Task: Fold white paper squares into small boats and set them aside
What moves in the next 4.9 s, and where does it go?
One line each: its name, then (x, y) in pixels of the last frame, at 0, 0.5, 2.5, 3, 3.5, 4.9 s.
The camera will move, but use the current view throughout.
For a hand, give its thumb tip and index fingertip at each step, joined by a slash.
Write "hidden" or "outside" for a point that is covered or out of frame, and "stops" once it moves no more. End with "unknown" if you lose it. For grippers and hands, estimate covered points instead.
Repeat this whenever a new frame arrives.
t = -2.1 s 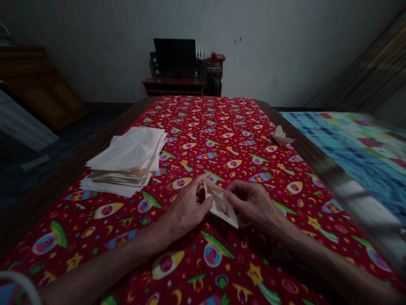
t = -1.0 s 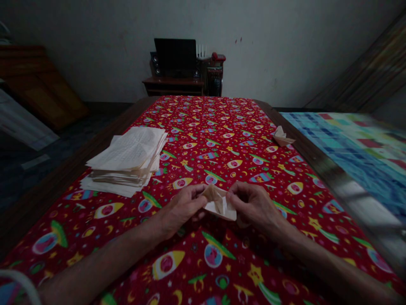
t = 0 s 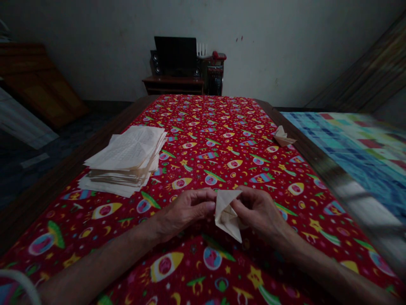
folded paper boat: (227, 213) (223, 202) hidden hidden (287, 135) (281, 133)
left hand: (220, 205)/(226, 207) (216, 196)/(217, 200) (201, 190)/(207, 191) (201, 192)/(208, 193) (202, 191)/(208, 193) (204, 192)/(211, 195)
right hand: (229, 203)/(232, 210) (229, 201)/(231, 198) unknown

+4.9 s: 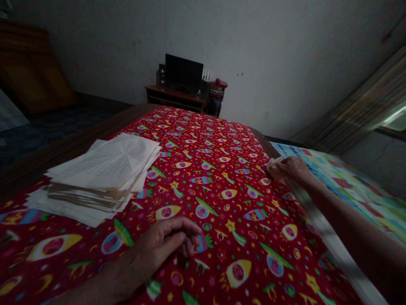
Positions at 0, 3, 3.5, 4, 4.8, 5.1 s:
folded paper boat: (273, 165) hidden (274, 169) (272, 165) (278, 173) (278, 173)
left hand: (195, 233)/(201, 236) (197, 242)/(203, 248) (196, 242)/(203, 249) (196, 244)/(203, 249) (120, 188)/(123, 173) (120, 190)/(123, 173)

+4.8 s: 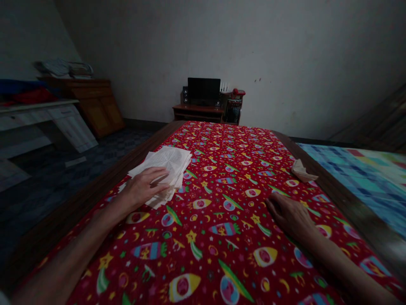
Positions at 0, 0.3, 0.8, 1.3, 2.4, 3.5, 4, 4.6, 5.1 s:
left hand: (170, 183)/(169, 174) (170, 184)/(168, 174) (170, 185)/(169, 176) (172, 182)/(168, 174) (171, 182)/(170, 178) (161, 177)/(161, 180) (172, 186)/(170, 184) (171, 192)/(172, 186) (170, 188)/(173, 188)

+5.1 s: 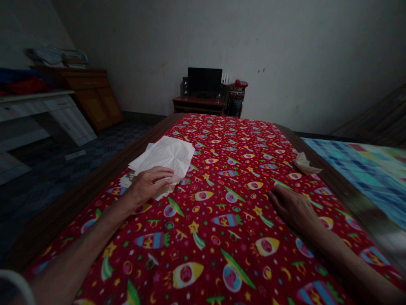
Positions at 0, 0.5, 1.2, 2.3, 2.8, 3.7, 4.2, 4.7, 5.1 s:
creased white paper sheet: (169, 156) (168, 156) (228, 184) (231, 187) (230, 187) (190, 125) (178, 142) (169, 156) (166, 156)
left hand: (172, 180)/(175, 180) (170, 175)/(169, 180) (230, 214)/(228, 217) (238, 233)/(238, 218) (238, 228)/(238, 216) (152, 125)/(148, 121) unknown
right hand: (269, 195)/(276, 201) (269, 195)/(276, 201) (252, 214)/(246, 198) (244, 230)/(245, 228) (244, 229)/(248, 229) (242, 228)/(237, 224) (244, 228)/(236, 224) (246, 225)/(238, 216) (244, 222)/(237, 218)

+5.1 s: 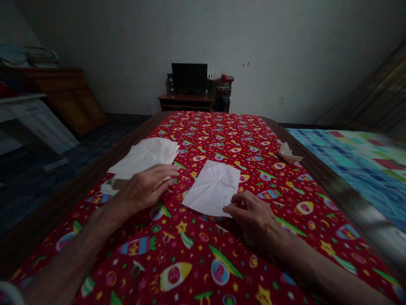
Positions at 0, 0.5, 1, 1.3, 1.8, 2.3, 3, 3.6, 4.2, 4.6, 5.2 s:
creased white paper sheet: (214, 187) (220, 196) (223, 195) (224, 196) (223, 193) (219, 191) (220, 190) (221, 190) (221, 190) (222, 188) (221, 192)
left hand: (170, 183)/(179, 176) (196, 210)/(208, 201) (203, 213)/(213, 213) (204, 208)/(213, 211) (204, 199)/(196, 212) (199, 184)/(200, 168) (221, 218)/(230, 204) (220, 217)/(231, 205) (220, 217)/(230, 205) (221, 218)/(229, 207) (204, 220)/(216, 208)
right hand: (231, 215)/(224, 213) (246, 209)/(235, 214) (253, 209)/(248, 218) (245, 224)/(233, 212) (244, 199)/(246, 210) (238, 194)/(242, 201) (238, 194)/(245, 203) (238, 193)/(245, 203) (240, 193)/(242, 191) (225, 234)/(218, 202) (241, 235)/(232, 207)

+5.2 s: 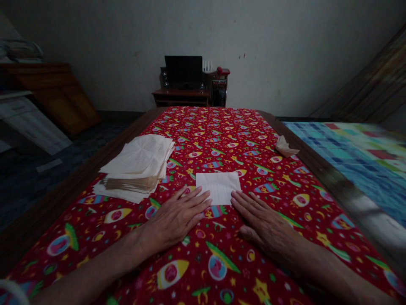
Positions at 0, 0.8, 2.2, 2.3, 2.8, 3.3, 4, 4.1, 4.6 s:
creased white paper sheet: (218, 187) (215, 186) (219, 198) (219, 197) (216, 188) (216, 188) stops
left hand: (201, 217)/(213, 204) (190, 201)/(200, 194) (203, 207)/(217, 202) (203, 207)/(216, 203) (202, 195)/(199, 204) (203, 190)/(197, 195) (218, 212)/(227, 196) stops
right hand: (239, 229)/(229, 203) (228, 205)/(223, 205) (241, 199)/(231, 192) (242, 205)/(231, 199) (232, 195)/(235, 202) (232, 193)/(234, 198) (232, 191)/(238, 200) (232, 192)/(237, 199) (226, 219)/(217, 196)

